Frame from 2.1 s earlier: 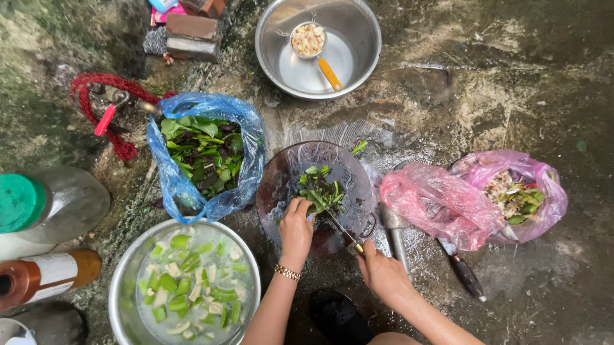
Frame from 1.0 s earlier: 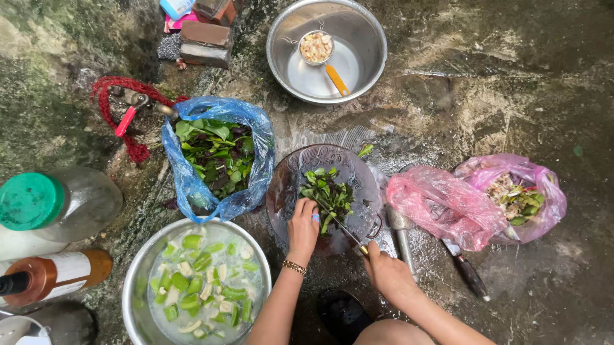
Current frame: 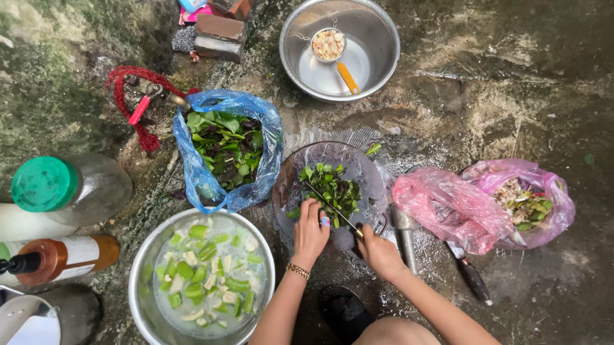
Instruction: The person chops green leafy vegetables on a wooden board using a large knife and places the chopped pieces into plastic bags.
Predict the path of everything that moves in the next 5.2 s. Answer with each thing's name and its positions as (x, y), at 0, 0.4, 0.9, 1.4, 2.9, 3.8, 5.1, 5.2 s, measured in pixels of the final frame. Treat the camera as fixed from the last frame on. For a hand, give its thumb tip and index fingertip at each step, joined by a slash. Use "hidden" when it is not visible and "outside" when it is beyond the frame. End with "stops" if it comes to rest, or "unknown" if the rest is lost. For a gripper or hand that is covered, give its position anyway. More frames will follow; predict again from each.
large knife with wooden handle: (345, 219) (344, 220) (346, 227) (342, 223) (337, 228) (333, 239) (334, 235) (339, 249)
left hand: (324, 214)/(319, 206) (313, 217)/(313, 201) (309, 211)/(302, 199) (320, 228)/(316, 210) (308, 225)/(310, 219) (306, 249)/(299, 229) (306, 238)/(308, 232) (303, 238)/(306, 231)
right hand: (360, 243)/(366, 232) (358, 245)/(366, 234) (364, 255)/(373, 248) (357, 244)/(366, 234) (351, 251)/(358, 243) (347, 260)/(357, 254) (347, 262)/(356, 255) (354, 275)/(363, 264)

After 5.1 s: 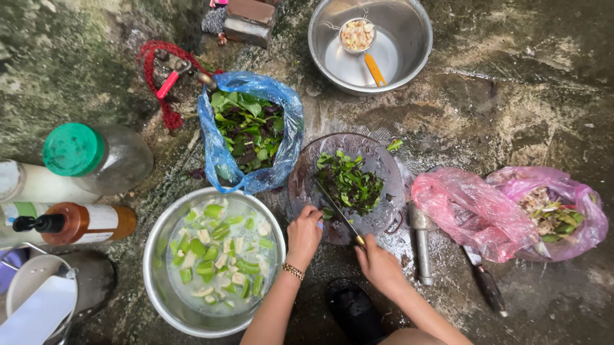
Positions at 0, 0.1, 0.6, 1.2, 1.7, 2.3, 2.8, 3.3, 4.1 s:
large knife with wooden handle: (346, 222) (351, 237) (377, 218) (370, 210) (366, 198) (377, 186) stops
bunch of leafy greens: (348, 183) (348, 186) (347, 179) (357, 175) (343, 182) (339, 182) (464, 209) (458, 199) (456, 195)
light pink plastic bag: (471, 211) (471, 211) (471, 211) (471, 211) (471, 211) (471, 211) (471, 211) (460, 193) (473, 196)
left hand: (318, 222)/(321, 216) (316, 222)/(319, 215) (318, 192)/(308, 181) (371, 174)/(356, 158) (339, 167)/(336, 161) (334, 160)/(344, 157) (470, 188)/(477, 190) (463, 173)/(444, 167) (464, 182)/(468, 175)
right hand: (358, 250)/(367, 244) (364, 263)/(374, 254) (388, 247)/(396, 246) (372, 231)/(379, 232) (375, 231)/(381, 230) (432, 212)/(436, 206) (501, 212)/(513, 176) (517, 237)/(507, 186) (453, 238)/(446, 223)

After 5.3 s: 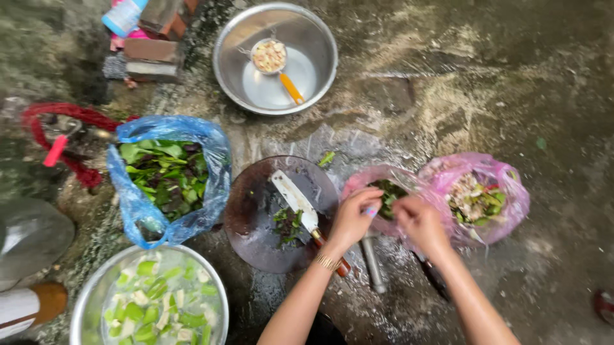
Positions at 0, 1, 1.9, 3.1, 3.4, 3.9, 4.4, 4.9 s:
large knife with wooden handle: (307, 216) (301, 216) (292, 259) (308, 237) (307, 238) (307, 247) (302, 234) (309, 273)
bunch of leafy greens: hidden hidden (88, 145) (272, 219) (269, 218) (273, 218) (273, 220) (276, 209)
left hand: (377, 205)/(379, 194) (158, 194)/(120, 153) (102, 162)/(92, 157) (276, 227)/(257, 209) (265, 228)/(266, 222) (272, 239)/(270, 228) (277, 240)/(266, 226) (251, 215)/(247, 198)
right hand: (395, 213)/(392, 207) (318, 260)/(320, 235) (309, 281)/(306, 258) (320, 264)/(324, 248) (324, 265)/(327, 251) (323, 270)/(332, 262) (313, 258)/(322, 251) (327, 299)/(334, 297)

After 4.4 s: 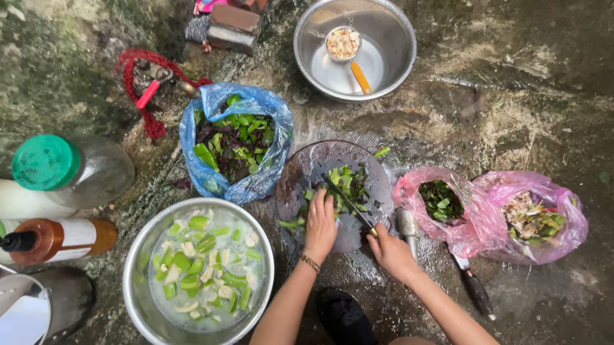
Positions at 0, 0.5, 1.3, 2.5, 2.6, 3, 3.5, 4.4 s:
large knife with wooden handle: (359, 214) (363, 252) (391, 216) (368, 220) (370, 222) (360, 204) (358, 203) (359, 221)
bunch of leafy greens: (337, 194) (338, 184) (339, 185) (344, 185) stops
left hand: (337, 213)/(330, 197) (314, 185)/(312, 168) (326, 183)/(324, 169) (332, 197)/(335, 188) (334, 198)/(335, 188) (330, 196)/(337, 183) (329, 200)/(336, 190) (329, 199)/(332, 192)
right hand: (369, 238)/(378, 233) (381, 279)/(386, 279) (399, 243)/(407, 243) (379, 247)/(389, 243) (382, 247)/(392, 243) (370, 227)/(378, 221) (365, 227)/(374, 221) (372, 246)/(382, 240)

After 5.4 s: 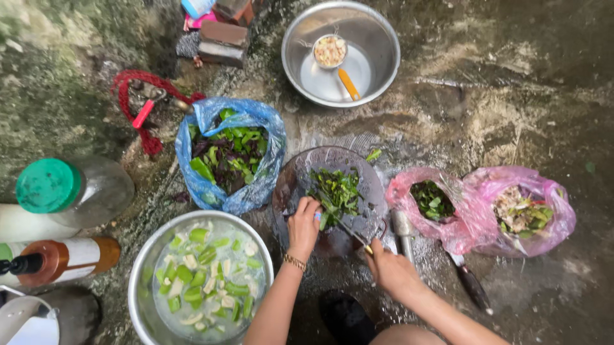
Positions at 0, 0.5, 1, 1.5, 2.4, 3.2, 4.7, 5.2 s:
large knife with wooden handle: (353, 234) (353, 232) (351, 232) (344, 225) (348, 246) (340, 248) (331, 242) (386, 208)
left hand: (319, 213)/(318, 206) (316, 218)/(317, 210) (313, 219)/(313, 211) (316, 225)/(313, 215) (306, 226)/(309, 219) (302, 229)/(301, 224) (301, 228)/(305, 223) (333, 200)/(309, 184)
right hand: (369, 257)/(378, 252) (370, 256)/(379, 249) (367, 255)/(376, 247) (355, 247)/(364, 241) (362, 268)/(373, 260) (353, 267)/(363, 261) (340, 258)/(350, 249) (390, 228)/(401, 220)

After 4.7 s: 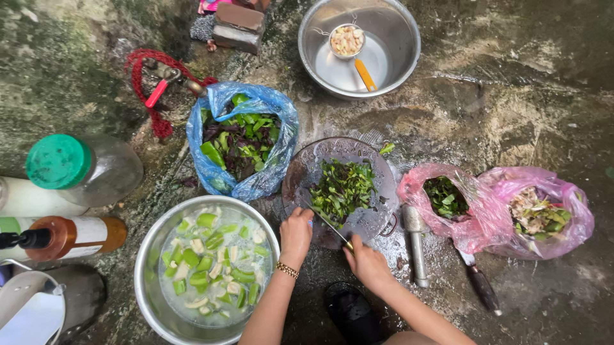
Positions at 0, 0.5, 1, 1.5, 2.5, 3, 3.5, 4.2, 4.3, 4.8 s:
large knife with wooden handle: (337, 233) (395, 200) (367, 217) (412, 223) (518, 228) (494, 226) (415, 220) (353, 221) (352, 219) (357, 222)
bunch of leafy greens: (342, 191) (350, 182) (345, 176) (336, 186) (462, 188) (446, 191) stops
left hand: (307, 218)/(311, 213) (341, 190)/(316, 173) (358, 172)/(346, 160) (330, 176)/(329, 169) (485, 187)/(472, 151) (456, 174)/(459, 158) (297, 143)/(295, 133) (240, 155)/(205, 136) (244, 158)/(210, 133) (215, 144)/(185, 120)
right hand: (345, 249)/(356, 241) (398, 221)/(410, 213) (369, 238)/(373, 242) (421, 252)/(421, 252) (515, 255)/(525, 260) (496, 255)/(501, 261) (424, 248)/(427, 245) (363, 246)/(366, 239) (362, 245)/(366, 238) (368, 249)/(372, 240)

